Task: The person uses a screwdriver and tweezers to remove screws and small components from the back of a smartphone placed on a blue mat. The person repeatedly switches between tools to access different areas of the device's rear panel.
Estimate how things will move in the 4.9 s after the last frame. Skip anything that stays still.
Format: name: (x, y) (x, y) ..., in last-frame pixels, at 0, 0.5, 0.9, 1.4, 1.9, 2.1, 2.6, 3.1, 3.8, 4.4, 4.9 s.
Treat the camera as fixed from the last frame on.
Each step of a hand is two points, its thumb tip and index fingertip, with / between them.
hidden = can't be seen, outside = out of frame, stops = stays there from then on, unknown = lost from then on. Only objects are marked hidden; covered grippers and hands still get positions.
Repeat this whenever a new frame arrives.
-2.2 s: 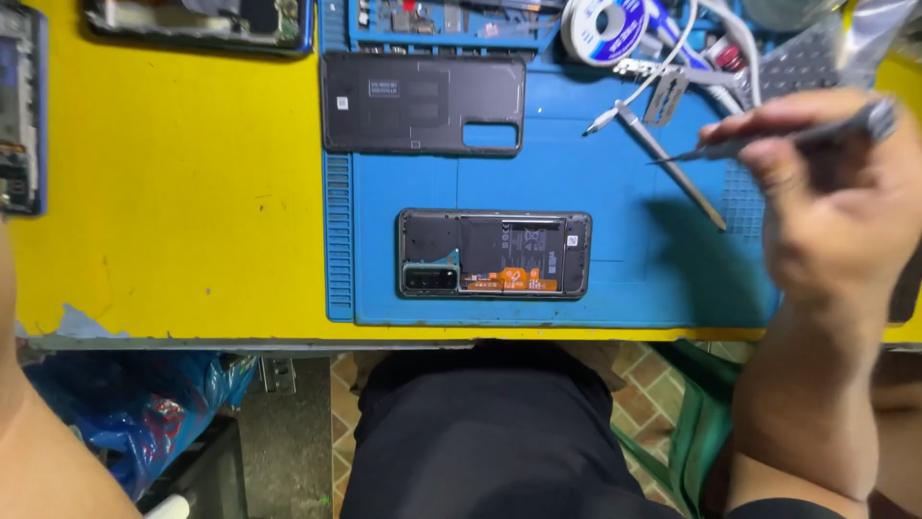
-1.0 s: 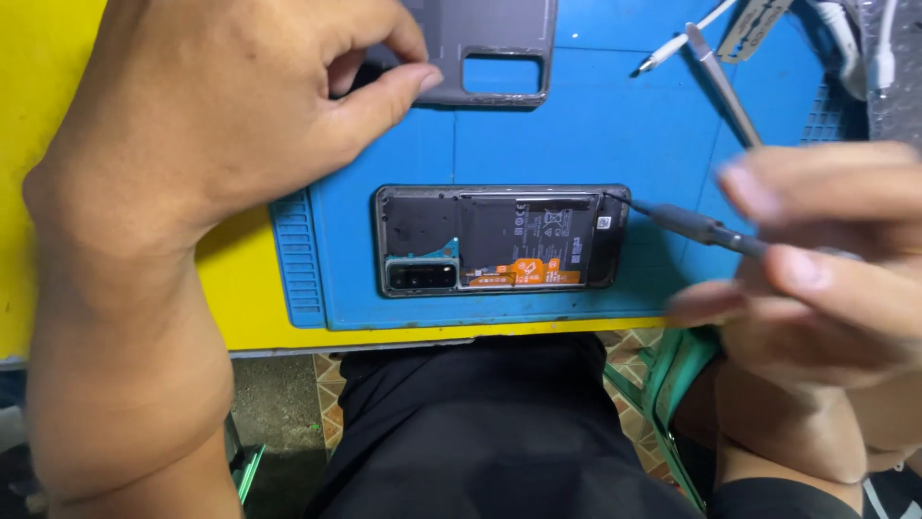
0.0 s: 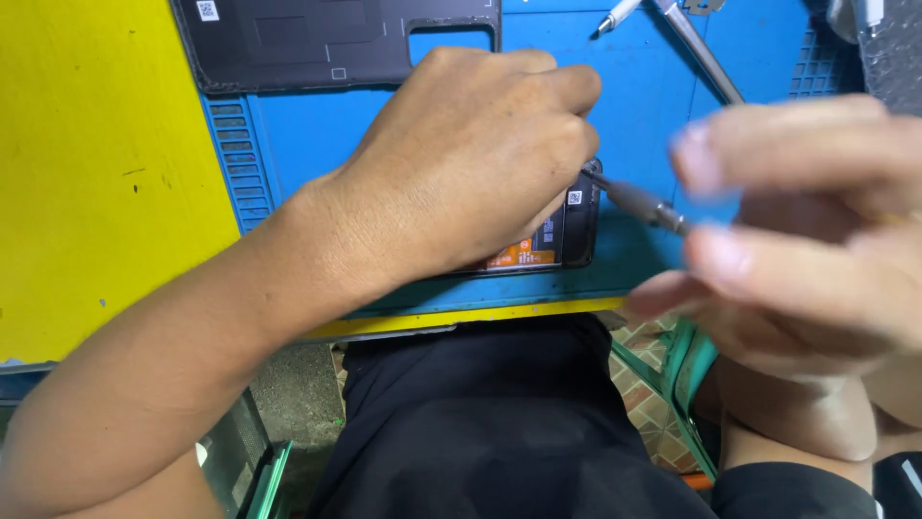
gray precision screwdriver: (674, 221) (668, 214) (713, 200) (724, 189) (704, 209) (684, 204) (669, 214) (684, 215) (718, 206) (701, 237) (687, 242)
left hand: (556, 158)/(531, 176) (531, 134)/(527, 161) (528, 136)/(537, 170) (560, 112)/(535, 168) (593, 142)/(572, 154) (589, 143)/(559, 156) (298, 25)/(267, 19) (441, 98)/(405, 93) (545, 160)/(525, 165) (554, 158)/(533, 181) (562, 162)/(540, 179)
right hand: (619, 298)/(705, 240) (635, 258)/(690, 248) (717, 165)/(826, 181) (739, 172)/(854, 152) (721, 204)/(757, 204) (695, 209)/(744, 188) (620, 306)/(733, 178) (627, 289)/(722, 201) (753, 189)/(880, 149) (722, 222)/(827, 184) (721, 240)/(818, 205)

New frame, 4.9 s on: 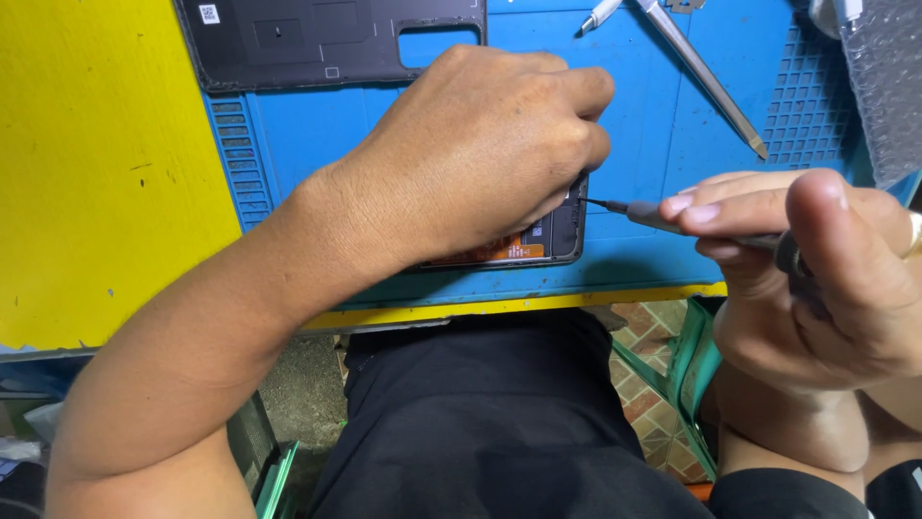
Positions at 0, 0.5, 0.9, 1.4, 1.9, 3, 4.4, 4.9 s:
gray precision screwdriver: (691, 226) (677, 245) (682, 238) (681, 256) (682, 247) (671, 301) (613, 275) (621, 278)
left hand: (570, 153)/(548, 171) (574, 164)/(547, 164) (547, 120)/(518, 108) (543, 117)/(510, 107) (569, 183)/(551, 222) (567, 168)/(557, 194) (530, 196)/(510, 234) (527, 195)/(508, 248)
right hand: (726, 226)/(818, 182) (627, 287)/(688, 257) (698, 258)/(712, 268) (705, 297)/(689, 285) (734, 278)/(717, 285) (679, 301)/(792, 302) (598, 339)/(639, 283) (595, 385)/(647, 301)

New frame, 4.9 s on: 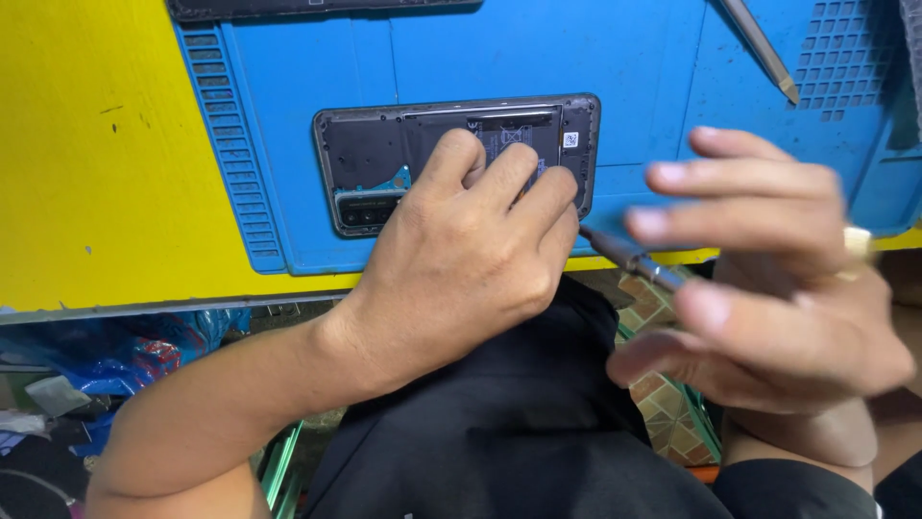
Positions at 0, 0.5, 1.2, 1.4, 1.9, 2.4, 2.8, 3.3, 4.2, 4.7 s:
gray precision screwdriver: (651, 271) (667, 284) (706, 248) (711, 249) (710, 251) (669, 266) (666, 282) (677, 289) (739, 305) (828, 183)
left hand: (549, 183)/(528, 238) (557, 190)/(532, 256) (594, 210)/(555, 247) (594, 212)/(550, 238) (613, 202)/(560, 226) outside outside (575, 194)/(545, 250) (611, 230)/(571, 264) (633, 249)/(585, 246)
right hand: (620, 382)/(683, 298) (635, 322)/(681, 323) (739, 241)/(809, 235) (727, 243)/(813, 229) (726, 243)/(826, 236) (632, 331)/(705, 283) (654, 305)/(689, 316) (663, 338)/(682, 320) (782, 336)/(805, 356) (823, 177)/outside

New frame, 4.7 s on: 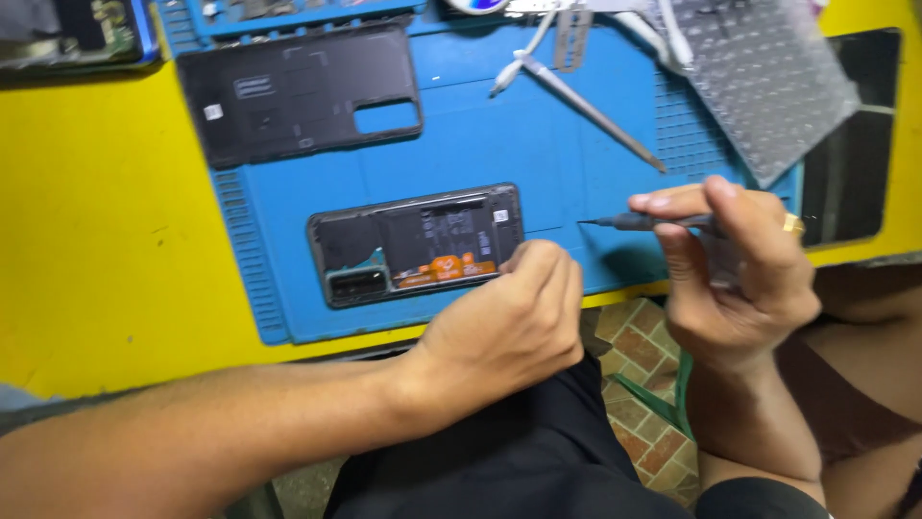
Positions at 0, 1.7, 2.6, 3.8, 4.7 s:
gray precision screwdriver: (666, 222) (553, 252) (551, 262) (563, 258) (532, 253)
right hand: (670, 218)/(719, 183) (581, 279)/(577, 230) (542, 327)/(566, 248) (611, 259)/(599, 220) (525, 261)/(554, 243)

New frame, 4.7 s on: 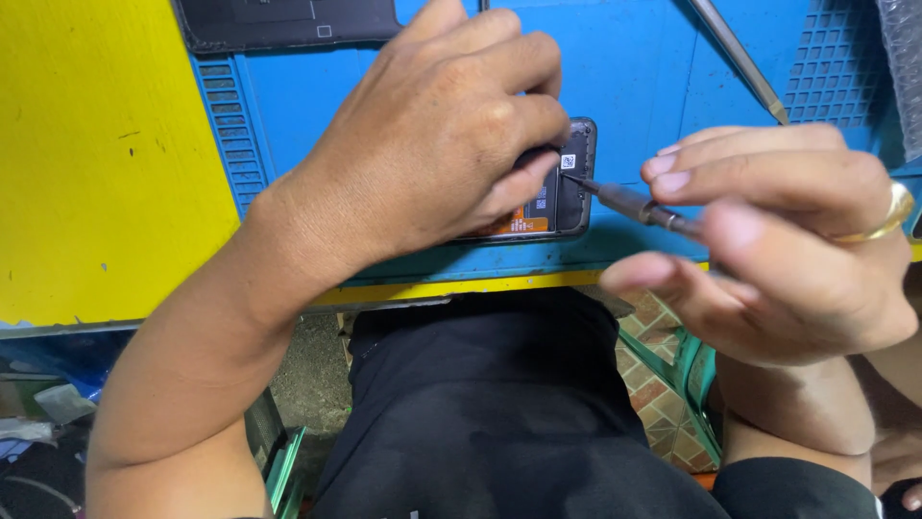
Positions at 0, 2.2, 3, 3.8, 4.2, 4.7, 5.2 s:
gray precision screwdriver: (663, 218) (678, 199) (660, 174) (617, 144) (654, 158) (658, 145) (681, 134)
left hand: (566, 156)/(543, 134) outside (557, 105)/(543, 98) (586, 161)/(637, 144) (552, 110)/(567, 89) (556, 125)/(513, 123) (554, 112)/(515, 111)
right hand: (632, 223)/(731, 214) (689, 162)/(699, 213) (628, 191)/(690, 179) (599, 239)/(670, 115) (695, 130)/(672, 179) (674, 159)/(739, 130) (700, 141)/(781, 74)

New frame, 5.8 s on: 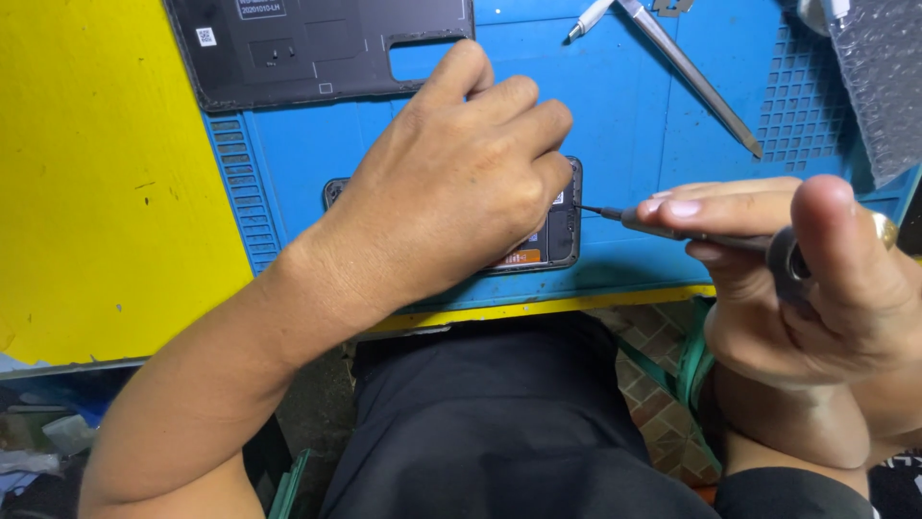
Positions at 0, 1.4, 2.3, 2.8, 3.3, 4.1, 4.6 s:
gray precision screwdriver: (691, 232) (677, 138) stops
metal tweezers: hidden hidden (806, 34) (655, 236) (644, 233) (654, 249) (627, 217)
left hand: (545, 138)/(522, 183) (543, 173)/(521, 168) (568, 162)/(630, 131) (559, 228)/(542, 240) (542, 237)/(548, 240) (530, 228)/(545, 243) (543, 236)/(554, 239)
right hand: (719, 220)/(834, 183) outside (831, 31)/(852, 35) (656, 247)/(631, 237) (654, 259)/(623, 231) (619, 272)/(634, 234) (651, 224)/(618, 211)

